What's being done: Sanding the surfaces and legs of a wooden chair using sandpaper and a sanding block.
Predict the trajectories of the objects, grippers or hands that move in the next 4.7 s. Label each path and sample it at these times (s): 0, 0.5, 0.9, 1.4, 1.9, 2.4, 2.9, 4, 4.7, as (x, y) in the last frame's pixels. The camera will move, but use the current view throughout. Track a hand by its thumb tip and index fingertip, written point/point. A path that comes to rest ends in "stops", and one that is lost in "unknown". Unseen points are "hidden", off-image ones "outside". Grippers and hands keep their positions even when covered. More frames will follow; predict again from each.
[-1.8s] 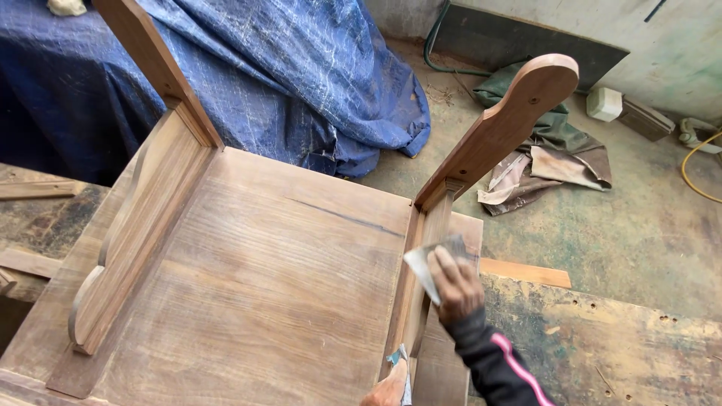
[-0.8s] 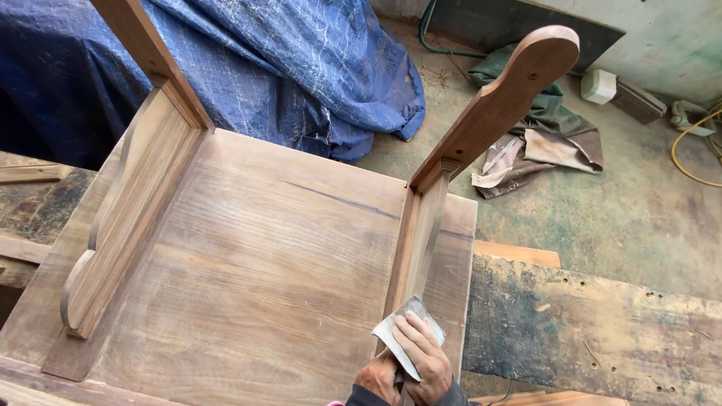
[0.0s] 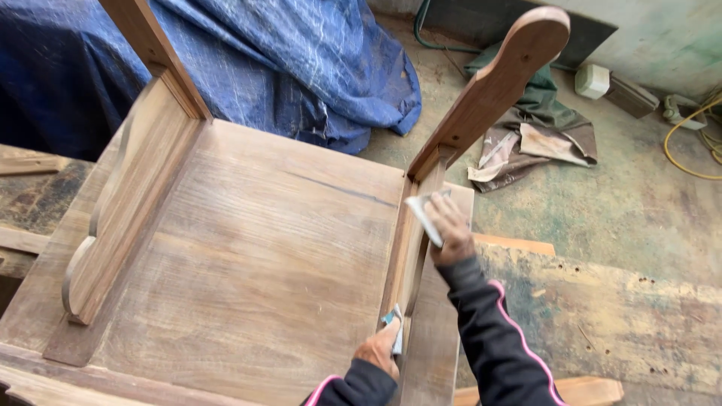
large gray sandpaper sheet: (426, 214) (415, 294) (415, 283) (425, 371) (391, 320) (402, 317) (405, 324) (416, 400) (440, 400)
small folded blue sandpaper: (395, 328) (393, 325) (392, 325) (377, 307) (371, 312) (376, 311) (376, 325) (401, 322) (391, 364)
left hand: (387, 350)/(396, 316) (382, 339)/(397, 314) (380, 341)/(396, 318) (375, 318)/(376, 298) (375, 323)/(377, 308) (375, 323)/(375, 307) (376, 332)/(383, 311) (399, 344)/(404, 332) (384, 390)/(404, 374)
right hand: (435, 223)/(429, 204) (417, 306)/(416, 284) (420, 288)/(420, 269) (429, 378)/(417, 355) (393, 335)/(402, 315) (408, 338)/(407, 317) (401, 349)/(408, 322) outside/(415, 392) outside/(436, 396)

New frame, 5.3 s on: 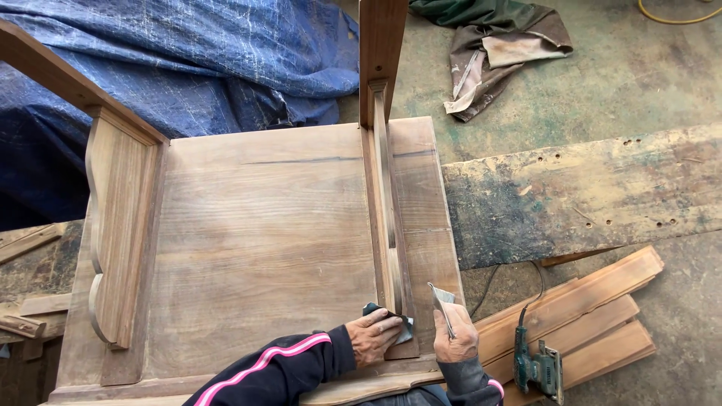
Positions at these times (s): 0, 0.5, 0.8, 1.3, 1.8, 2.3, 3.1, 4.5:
large gray sandpaper sheet: (442, 306) (428, 261) (388, 235) (379, 220) (371, 207) (382, 245) (373, 249) (362, 247)
small folded blue sandpaper: (391, 323) (395, 309) (400, 314) stops
left hand: (381, 347)/(398, 331) (403, 341)/(413, 316) (405, 345)/(411, 329) (408, 343)/(420, 329) (408, 342)/(420, 329) (407, 339)/(419, 330) (407, 343)/(419, 337) (406, 342)/(413, 336)
right hand: (438, 314)/(440, 302) (427, 274)/(426, 257) (392, 255)/(383, 235) (387, 237)/(375, 219) (379, 218)/(368, 205) (391, 260)/(374, 243) (379, 258)/(373, 249) (380, 250)/(365, 245)

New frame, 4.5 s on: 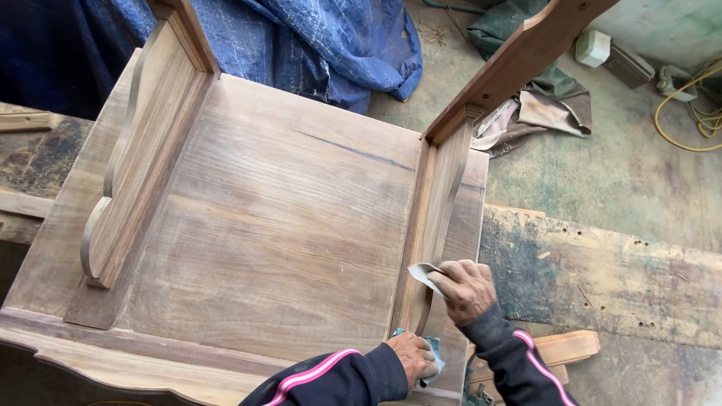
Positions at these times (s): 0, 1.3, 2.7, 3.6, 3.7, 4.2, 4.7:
large gray sandpaper sheet: (426, 276) (430, 277) (422, 210) (420, 239) (426, 199) (466, 281) (477, 168)
small folded blue sandpaper: (422, 354) (428, 364) (401, 281) (417, 271) (416, 275) (407, 285) (306, 233)
left hand: (418, 380)/(426, 376) (423, 368)/(432, 361) (386, 307)/(401, 282) (412, 283)/(420, 257) (414, 282)/(420, 258) (392, 288)/(409, 268) (295, 252)/(313, 227)
right hand: (444, 287)/(433, 276) (433, 291)/(421, 272) (406, 234)/(411, 218) (411, 268)/(411, 251) (410, 227)/(410, 211) (470, 288)/(476, 266) (458, 193)/(454, 170)

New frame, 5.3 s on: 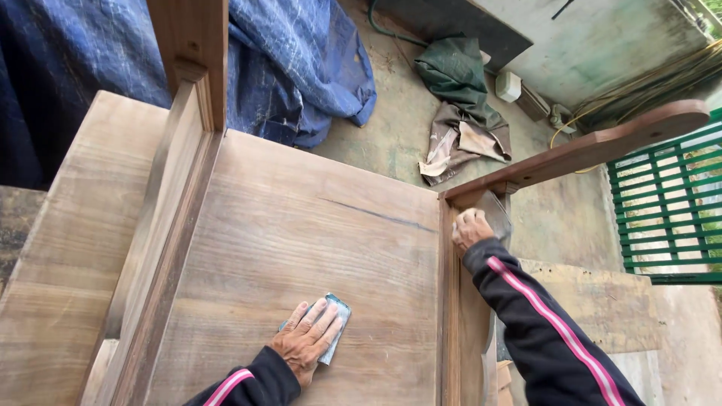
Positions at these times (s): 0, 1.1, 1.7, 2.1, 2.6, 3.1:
large gray sandpaper sheet: (490, 219) (490, 275) (503, 218) (501, 340) (499, 335) (497, 321)
left hand: (316, 353)/(339, 318) (316, 349)/(339, 316) (317, 351)/(340, 318) (315, 347)/(341, 311) (321, 345)/(344, 310) (324, 339)/(346, 309)
right hand: (460, 233)/(465, 223) (457, 268)/(467, 265) (468, 225)/(475, 223) (467, 361)/(464, 333) (460, 341)/(467, 316) (458, 327)/(467, 306)

